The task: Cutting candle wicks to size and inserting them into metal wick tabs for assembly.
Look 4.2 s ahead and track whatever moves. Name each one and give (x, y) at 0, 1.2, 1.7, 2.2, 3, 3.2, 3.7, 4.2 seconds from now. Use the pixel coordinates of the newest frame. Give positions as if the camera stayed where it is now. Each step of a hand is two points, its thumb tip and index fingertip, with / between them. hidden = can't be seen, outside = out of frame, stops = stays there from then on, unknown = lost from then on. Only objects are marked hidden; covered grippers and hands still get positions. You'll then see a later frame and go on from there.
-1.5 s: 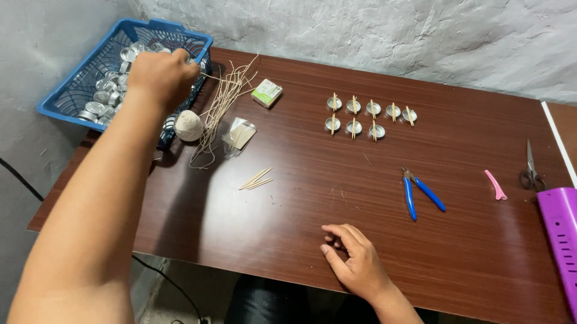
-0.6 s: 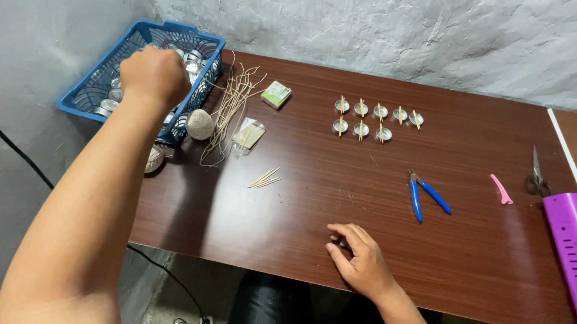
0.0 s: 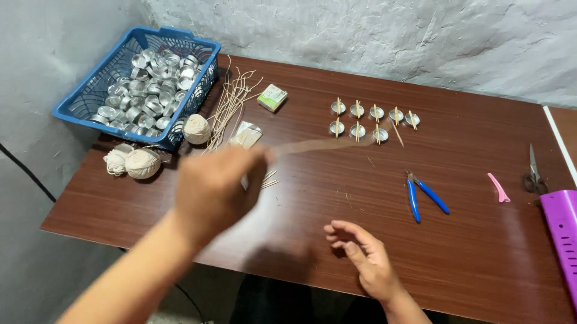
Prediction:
length of beige wick string: (332, 144) (363, 265) (350, 299) (309, 243) (279, 226) stops
black-handled scissors: (534, 172) (534, 172) (534, 172) (534, 172) (528, 170) (510, 164) (502, 170) (480, 150)
left hand: (258, 153)/(262, 162) (331, 302)/(334, 322) outside/(303, 280) (297, 244)/(309, 258) (280, 226)/(290, 225) stops
right hand: (348, 244)/(335, 224) (416, 178)/(415, 196) (371, 212)/(373, 234) (398, 209)/(387, 187) (524, 185)/(531, 180) (518, 180)/(510, 168) (518, 204)/(512, 184) (480, 166)/(473, 152)

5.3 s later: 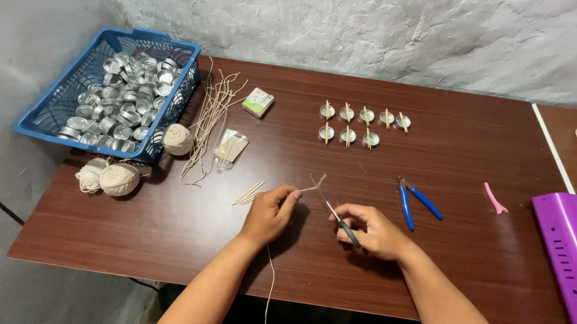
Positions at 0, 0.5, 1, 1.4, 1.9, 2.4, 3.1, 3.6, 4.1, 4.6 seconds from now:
black-handled scissors: (335, 215) (329, 215) (327, 214) (327, 214) (329, 212) (325, 220) (323, 221) (324, 217) (328, 217) (323, 220)
right hand: (334, 237)/(329, 222) (330, 234)/(327, 221) (326, 233)/(323, 221) (326, 232)/(323, 222) (328, 229)/(324, 220) (326, 241)/(324, 231) (322, 238)/(320, 229) (329, 231)/(322, 228) (327, 235)/(325, 224) (324, 238)/(322, 227)

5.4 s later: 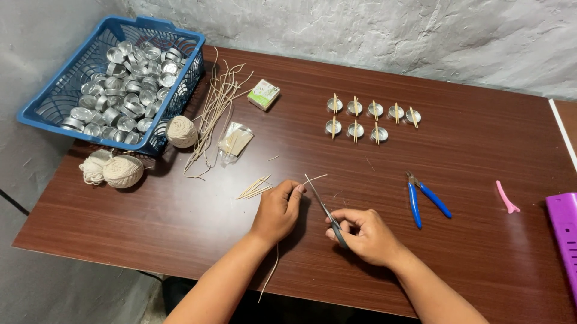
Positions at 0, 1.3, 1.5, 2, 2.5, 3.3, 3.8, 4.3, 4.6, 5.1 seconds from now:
length of beige wick string: (278, 246) (276, 245) (278, 244) (301, 187) (301, 186) (297, 183) (291, 187) (275, 242) (276, 239) (303, 187)
left hand: (302, 186)/(307, 192) (304, 190)/(310, 194) (303, 189)/(307, 195) (302, 184)/(309, 193) (301, 185)/(308, 192) (297, 186)/(306, 187) (304, 195)/(303, 189) (300, 186)/(302, 180) (291, 183)/(297, 173) (302, 191)/(309, 193)
right hand: (328, 233)/(326, 224) (329, 234)/(328, 225) (331, 230)/(329, 221) (328, 234)/(327, 224) (330, 233)/(326, 224) (335, 229)/(332, 233) (347, 225)/(335, 232) (341, 230)/(332, 233) (347, 222)/(336, 229) (330, 236)/(329, 225)

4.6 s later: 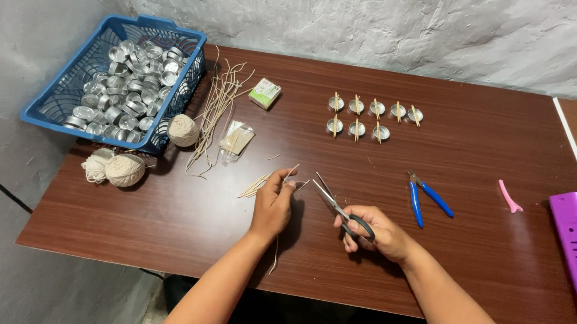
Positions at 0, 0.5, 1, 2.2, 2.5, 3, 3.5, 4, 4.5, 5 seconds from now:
length of beige wick string: (277, 238) (303, 185) (303, 184) (303, 185) (303, 185) (301, 184) (290, 185) (303, 183) stops
black-handled scissors: (340, 212) (332, 216) (335, 217) (336, 215) (336, 215) (336, 214) (339, 216) (331, 220) (339, 213) (334, 218)
left hand: (292, 182)/(297, 172) (303, 190)/(310, 192) (302, 187)/(307, 192) (303, 187)/(307, 194) (302, 187)/(306, 193) (301, 184)/(307, 190) (304, 199)/(303, 184) (301, 189)/(309, 193) stops
right hand: (347, 221)/(337, 228) (331, 235)/(329, 224) (333, 233)/(332, 229) (335, 230)/(344, 238) (334, 231)/(332, 228) (335, 232)/(329, 224) (348, 226)/(337, 232) (331, 240)/(330, 235) (337, 230)/(334, 220) (332, 236)/(328, 227)

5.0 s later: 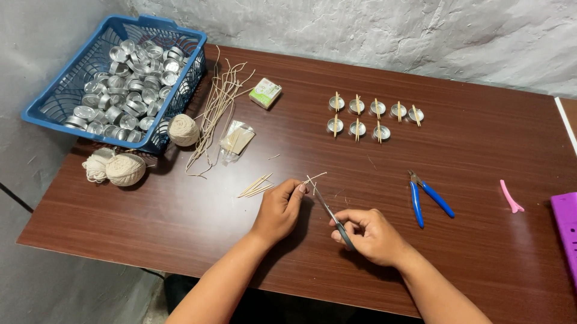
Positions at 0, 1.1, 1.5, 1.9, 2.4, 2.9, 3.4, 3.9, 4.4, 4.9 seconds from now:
right hand: (332, 236)/(329, 227) (333, 237)/(330, 227) (335, 235)/(329, 223) (333, 236)/(330, 226) (334, 238)/(329, 228) (338, 229)/(332, 224) (346, 226)/(339, 230) (334, 236)/(329, 226) stops

